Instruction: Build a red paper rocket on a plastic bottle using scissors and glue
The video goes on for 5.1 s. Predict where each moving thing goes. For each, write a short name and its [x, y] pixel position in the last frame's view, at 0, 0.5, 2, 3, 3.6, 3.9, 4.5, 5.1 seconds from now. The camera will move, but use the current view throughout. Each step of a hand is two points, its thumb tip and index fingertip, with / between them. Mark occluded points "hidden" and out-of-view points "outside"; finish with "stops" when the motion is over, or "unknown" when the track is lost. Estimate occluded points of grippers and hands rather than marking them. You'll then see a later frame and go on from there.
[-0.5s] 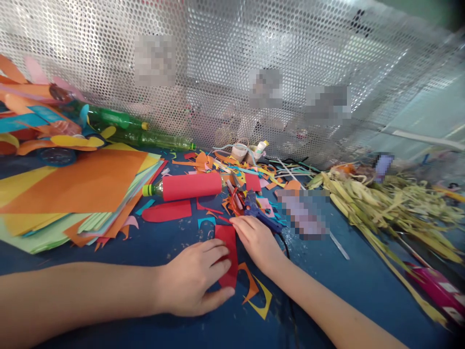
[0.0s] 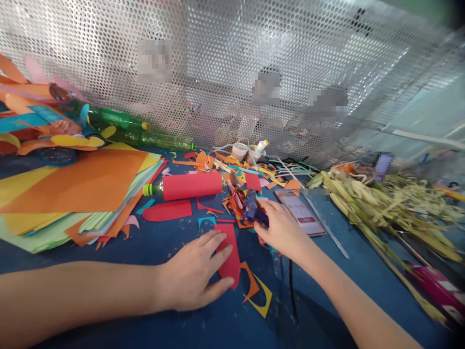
blue hot glue gun: [256, 210] [267, 204] [240, 225] [242, 223] [251, 223] [250, 222] [252, 223] [241, 224]
right hand: [258, 219]/[258, 201] [260, 210]/[257, 204] [235, 234]/[249, 255] [239, 233]/[257, 256] [247, 230]/[261, 247] [245, 231]/[258, 247] [247, 231]/[262, 248] [239, 234]/[251, 252]

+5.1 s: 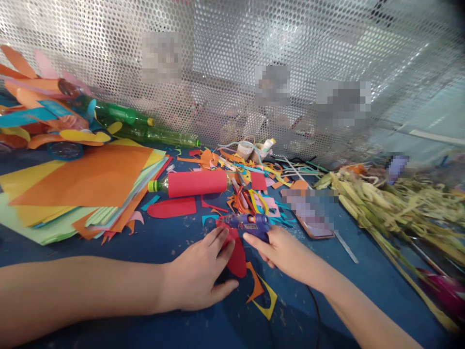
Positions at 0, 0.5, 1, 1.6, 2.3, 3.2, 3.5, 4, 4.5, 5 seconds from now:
blue hot glue gun: [248, 225] [279, 198] [266, 204] stops
thin red paper strip: hidden [228, 215] [228, 215] [231, 218] [231, 211] [227, 233] [227, 232] [227, 224] stops
right hand: [245, 234]/[257, 253] [275, 201]/[276, 195] [256, 207]/[252, 199] [239, 218]/[236, 218] [248, 214]/[240, 212] [238, 233]/[234, 232] [235, 233]/[232, 233] [237, 223]/[231, 224] stops

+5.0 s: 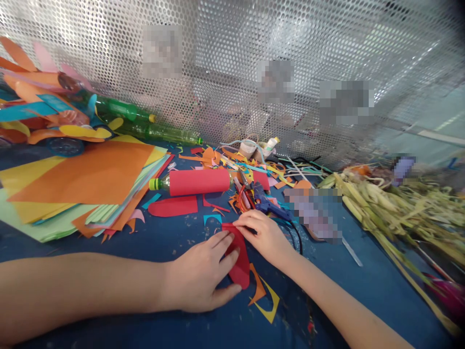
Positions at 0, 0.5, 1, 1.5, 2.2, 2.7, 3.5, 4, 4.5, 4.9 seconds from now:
red rounded paper fin: [240, 256] [239, 258] [241, 259] [241, 260] [240, 260] [237, 261] [231, 259] [229, 253] [232, 257] [230, 252]
left hand: [240, 288]/[239, 252] [232, 228]/[235, 225] [231, 226]/[231, 224] [231, 227]/[234, 229] [228, 234]/[232, 233] [229, 227]/[232, 224] [229, 225]/[234, 227] [228, 222]/[230, 221] [228, 223]/[232, 222] [227, 219]/[235, 221]

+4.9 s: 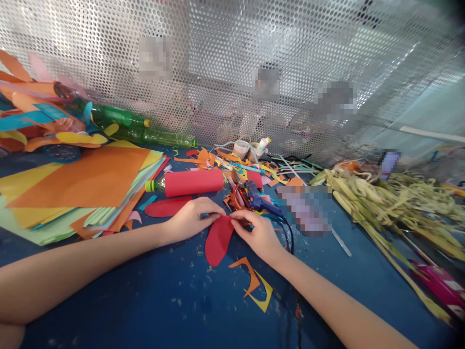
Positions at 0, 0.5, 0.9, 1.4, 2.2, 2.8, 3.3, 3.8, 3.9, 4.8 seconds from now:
red rounded paper fin: [218, 240] [220, 218] [219, 215] [219, 206] stops
red rounded paper fin: [167, 207] [167, 207] [177, 205] [179, 234] [213, 258] [208, 259] stops
thin red paper strip: hidden hidden hidden hidden hidden hidden [218, 198] [217, 200] [216, 200] [216, 227]
angular red paper scrap: [201, 202] [201, 202] [201, 202] [201, 202] [212, 194] [215, 196] [210, 201] [207, 203] [208, 203] [205, 215]
left hand: [219, 215]/[227, 216] [207, 204]/[210, 203] [179, 215]/[184, 213] [193, 218]/[192, 209] [214, 266]/[219, 239] [209, 215]/[216, 215] [207, 217]/[212, 220] [205, 216]/[207, 221] [204, 215]/[208, 221] [204, 211]/[209, 214]
right hand: [235, 221]/[229, 218] [233, 203]/[228, 201] [219, 198]/[217, 198] [214, 209]/[210, 209] [218, 196]/[217, 195] [229, 191]/[230, 194] [227, 194]/[227, 195] [226, 196]/[226, 198] [226, 196]/[226, 198] [221, 226]/[218, 225]

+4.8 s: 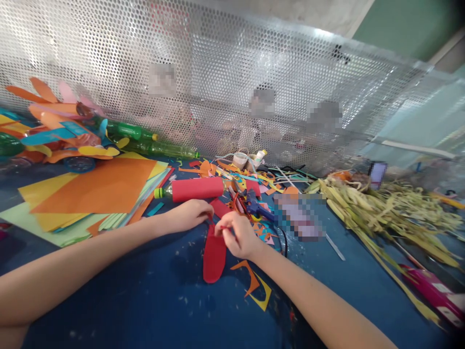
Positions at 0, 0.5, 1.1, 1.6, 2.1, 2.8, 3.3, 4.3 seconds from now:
red rounded paper fin: [214, 255] [214, 255] [214, 255] [223, 266] stops
blue hot glue gun: [259, 207] [259, 207] [259, 207] [259, 207] [252, 205] [220, 210] [217, 216] [219, 217]
thin red paper strip: [220, 229] [214, 231] [229, 203] [221, 227] stops
angular red paper scrap: [211, 218] [206, 160] hidden hidden hidden hidden hidden hidden
left hand: [209, 215]/[214, 218] [203, 163]/[205, 164] [231, 226]/[222, 228] [234, 302]/[229, 258] [233, 303]/[229, 255] [232, 301]/[225, 253] stops
right hand: [225, 227]/[222, 226] [220, 238]/[214, 237] [234, 199]/[233, 199] [229, 213]/[227, 214] [260, 213]/[257, 206] [225, 219]/[238, 239] [220, 226]/[237, 243] [221, 227]/[241, 245]

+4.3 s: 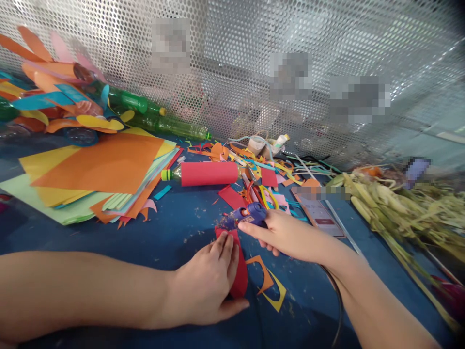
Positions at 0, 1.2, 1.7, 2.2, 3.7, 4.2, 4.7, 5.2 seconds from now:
blue hot glue gun: [246, 216] [256, 215] [263, 214] hidden [285, 211] stops
thin red paper strip: [234, 218] [234, 218] [234, 218] [234, 218] [227, 229] stops
right hand: [241, 224]/[263, 246] [250, 224]/[271, 242] [259, 222]/[277, 240] unknown

